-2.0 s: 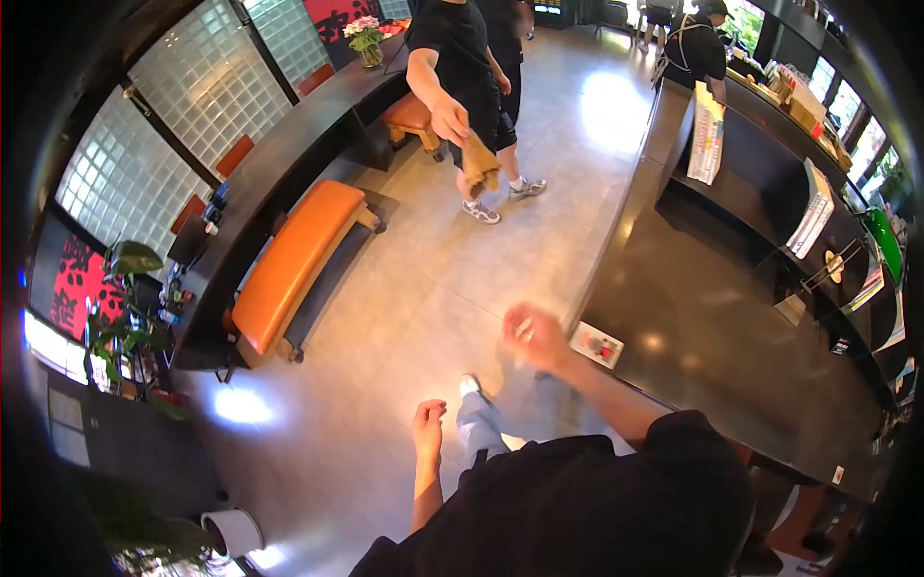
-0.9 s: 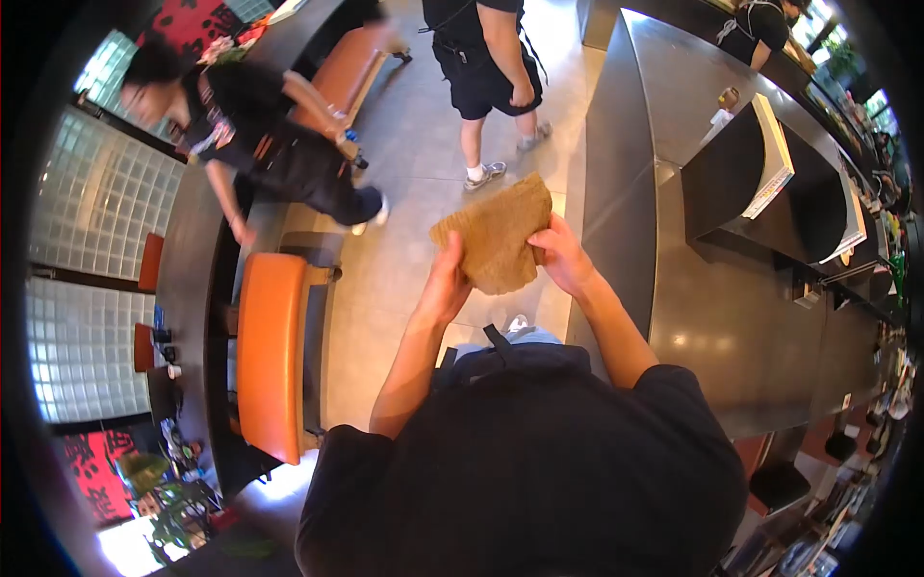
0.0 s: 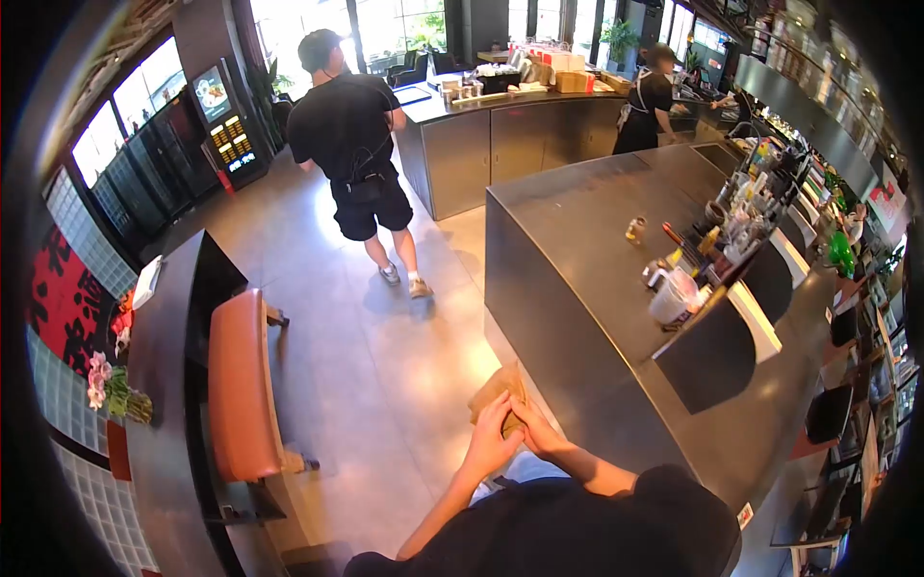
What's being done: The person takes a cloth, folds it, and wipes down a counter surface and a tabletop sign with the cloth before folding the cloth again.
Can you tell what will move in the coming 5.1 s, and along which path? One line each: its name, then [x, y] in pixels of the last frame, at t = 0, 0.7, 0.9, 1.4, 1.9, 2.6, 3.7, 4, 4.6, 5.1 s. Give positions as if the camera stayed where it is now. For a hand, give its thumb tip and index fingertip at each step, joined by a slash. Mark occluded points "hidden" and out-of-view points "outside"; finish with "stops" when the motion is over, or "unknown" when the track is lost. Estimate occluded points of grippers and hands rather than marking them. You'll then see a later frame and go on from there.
brown cloth: [498, 395] [409, 173] [383, 148] [336, 130] [342, 98] [320, 78] [353, 63] [356, 62] [361, 53] [359, 55]
left hand: [521, 426]/[514, 397] [402, 241]/[400, 242] [355, 219]/[360, 221] [318, 157]/[321, 160] [326, 126]/[327, 127] [304, 119]/[304, 120] [345, 85]/[346, 85] [363, 83]/[365, 82] stops
right hand: [518, 396]/[504, 389] [428, 231]/[417, 240] [415, 206]/[411, 222] [378, 134]/[378, 137] [375, 114]/[379, 120] [342, 106]/[344, 107] [362, 85]/[364, 87] [366, 85]/[367, 86] stops

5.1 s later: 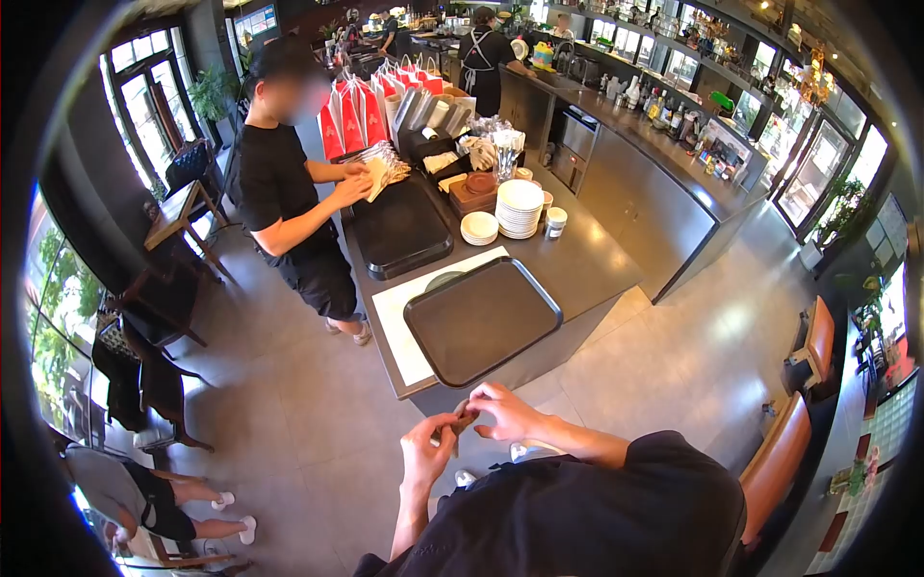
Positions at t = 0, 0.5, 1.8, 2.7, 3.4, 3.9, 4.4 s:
brown cloth: [458, 418] [436, 438] [730, 402] [805, 298] [806, 244] [796, 226] [795, 209]
left hand: [445, 427]/[450, 418] [405, 449]/[406, 438] [730, 399]/[730, 391] [806, 288]/[808, 281] [801, 231]/[800, 229] [797, 216]/[792, 218] [796, 207]/[792, 208]
right hand: [478, 427]/[469, 410] [465, 440]/[466, 429] [730, 405]/[732, 394] [804, 302]/[800, 293] [810, 247]/[806, 239] [796, 228]/[791, 228] [797, 205]/[793, 207]

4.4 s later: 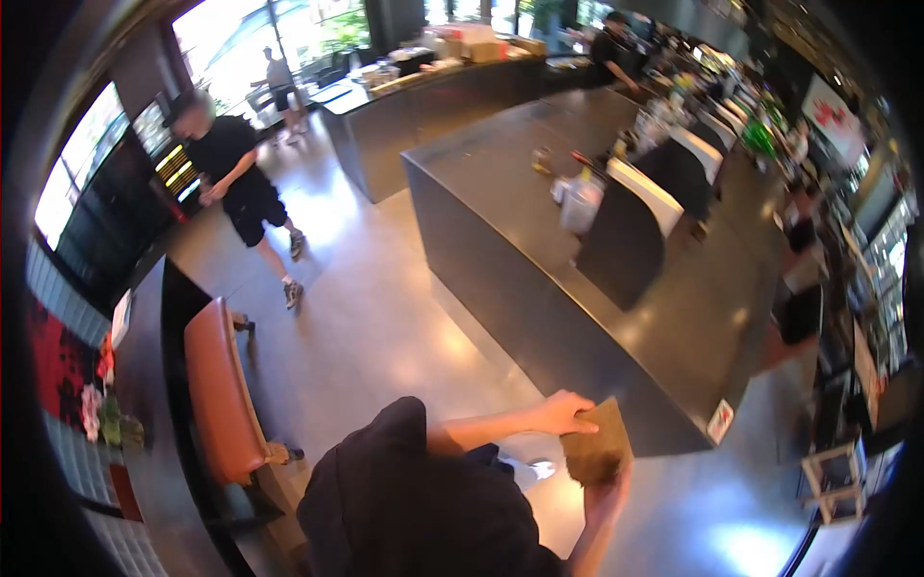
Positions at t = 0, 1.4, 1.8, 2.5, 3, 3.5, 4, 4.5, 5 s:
brown cloth: [598, 443] [787, 490] [838, 442] [863, 393] [846, 372] [839, 381] [850, 312] hidden hidden
left hand: [595, 427]/[590, 418] [780, 498]/[788, 484] [828, 441]/[835, 430] [865, 384]/[862, 384] [907, 316]/[903, 319] [902, 274]/[899, 277] [902, 258]/[899, 262] [887, 232]/[886, 236] [878, 220]/[878, 225]
right hand: [633, 467]/[618, 447] [788, 497]/[797, 485] [841, 452]/[847, 444] [868, 394]/[863, 393] [849, 372]/[848, 372] [841, 379]/[840, 382] [852, 311]/[851, 313] [853, 291]/[853, 292] [849, 268]/[849, 269]

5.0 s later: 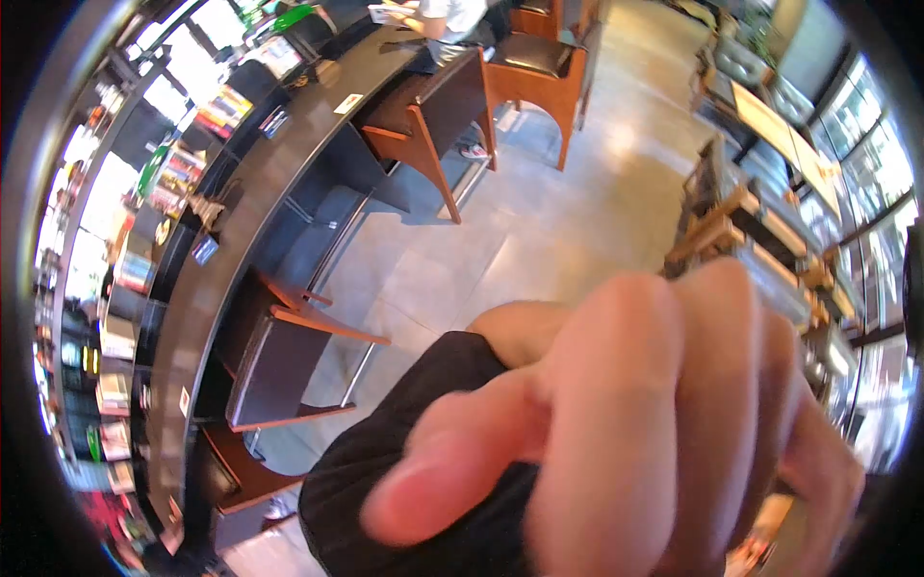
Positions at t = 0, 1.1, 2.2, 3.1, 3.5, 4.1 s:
brown cloth: hidden [430, 227] [319, 383] [207, 452] [181, 393] [204, 435]
left hand: [542, 447]/[623, 436] [427, 215]/[416, 228] [292, 399]/[292, 398] [197, 462]/[205, 461] [193, 471]/[196, 469] [183, 450]/[188, 447]
right hand: [606, 352]/[614, 345] [451, 207]/[430, 192] [318, 379]/[323, 396] [202, 440]/[205, 457] [184, 397]/[182, 388] [202, 428]/[204, 433]

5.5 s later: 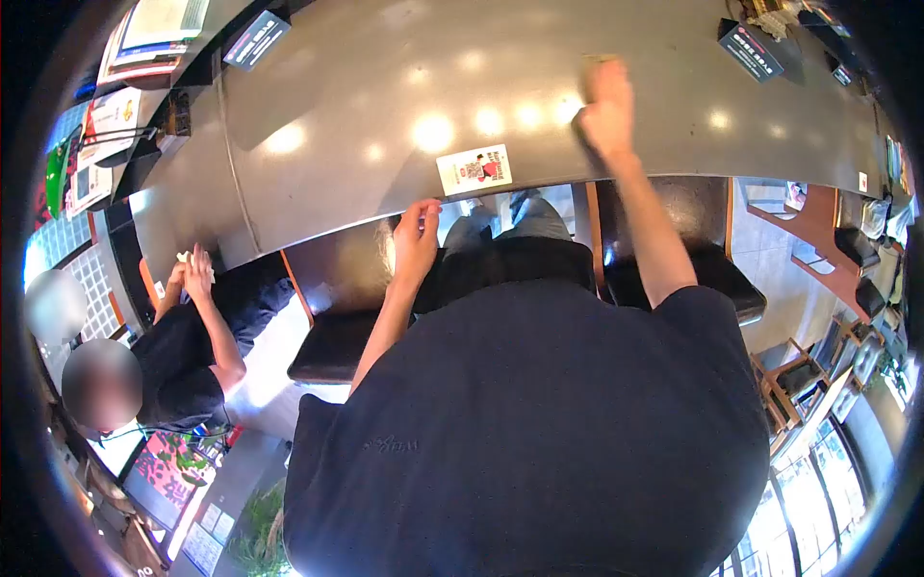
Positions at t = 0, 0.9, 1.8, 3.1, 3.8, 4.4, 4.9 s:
brown cloth: [598, 79] [455, 163] [521, 152] [589, 51] [386, 155] [366, 114] [348, 103]
black tabletop sign with white text: [257, 39] [257, 39] [257, 39] [257, 39] [257, 39] [262, 49] [228, 128]
left hand: [434, 208]/[436, 206] [403, 213]/[407, 208] [439, 199]/[441, 190] [342, 203]/[345, 198] [233, 83]/[242, 80] [225, 60]/[248, 61] [212, 171]/[218, 137]
right hand: [596, 102]/[602, 65] [472, 208]/[453, 166] [541, 177]/[527, 129] [583, 82]/[591, 42] [413, 145]/[385, 138] [385, 109]/[364, 98] [367, 104]/[344, 74]

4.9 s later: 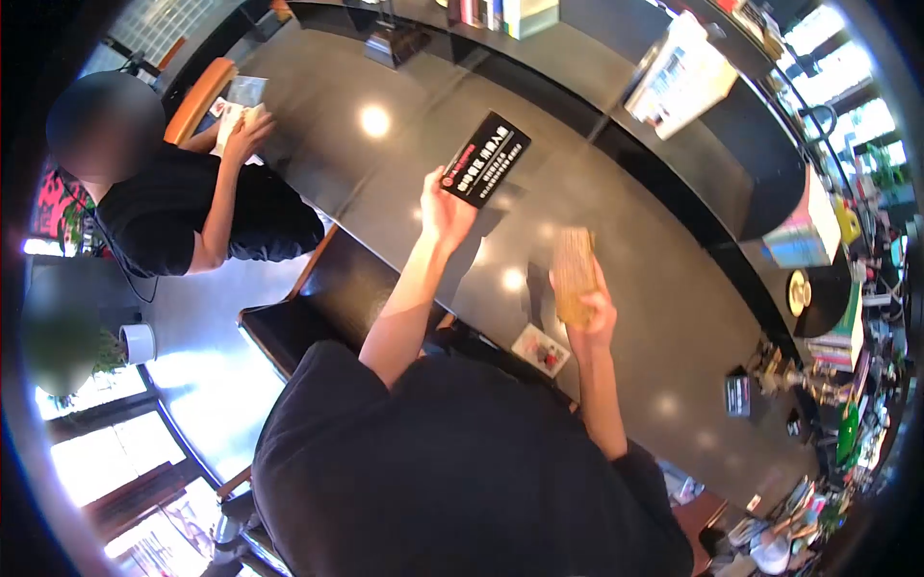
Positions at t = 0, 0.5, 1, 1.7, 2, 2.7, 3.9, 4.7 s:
brown cloth: [573, 274] [502, 199] [501, 193] [530, 295] [586, 285] [510, 223] [484, 185] [402, 181]
black tabletop sign with white text: [485, 159] [537, 194] [549, 178] [526, 185] [530, 194] [558, 212] [492, 209] [464, 182]
left hand: [443, 164]/[474, 152] [479, 214]/[512, 201] [482, 184]/[514, 176] [468, 182]/[508, 175] [473, 190]/[511, 182] [484, 208]/[519, 201] [470, 270]/[460, 269] [456, 247]/[444, 247]
right hand: [589, 297]/[584, 252] [506, 258]/[508, 218] [497, 257]/[493, 218] [548, 308]/[531, 276] [615, 295]/[600, 261] [516, 278]/[509, 244] [523, 213]/[504, 175] [433, 208]/[409, 178]

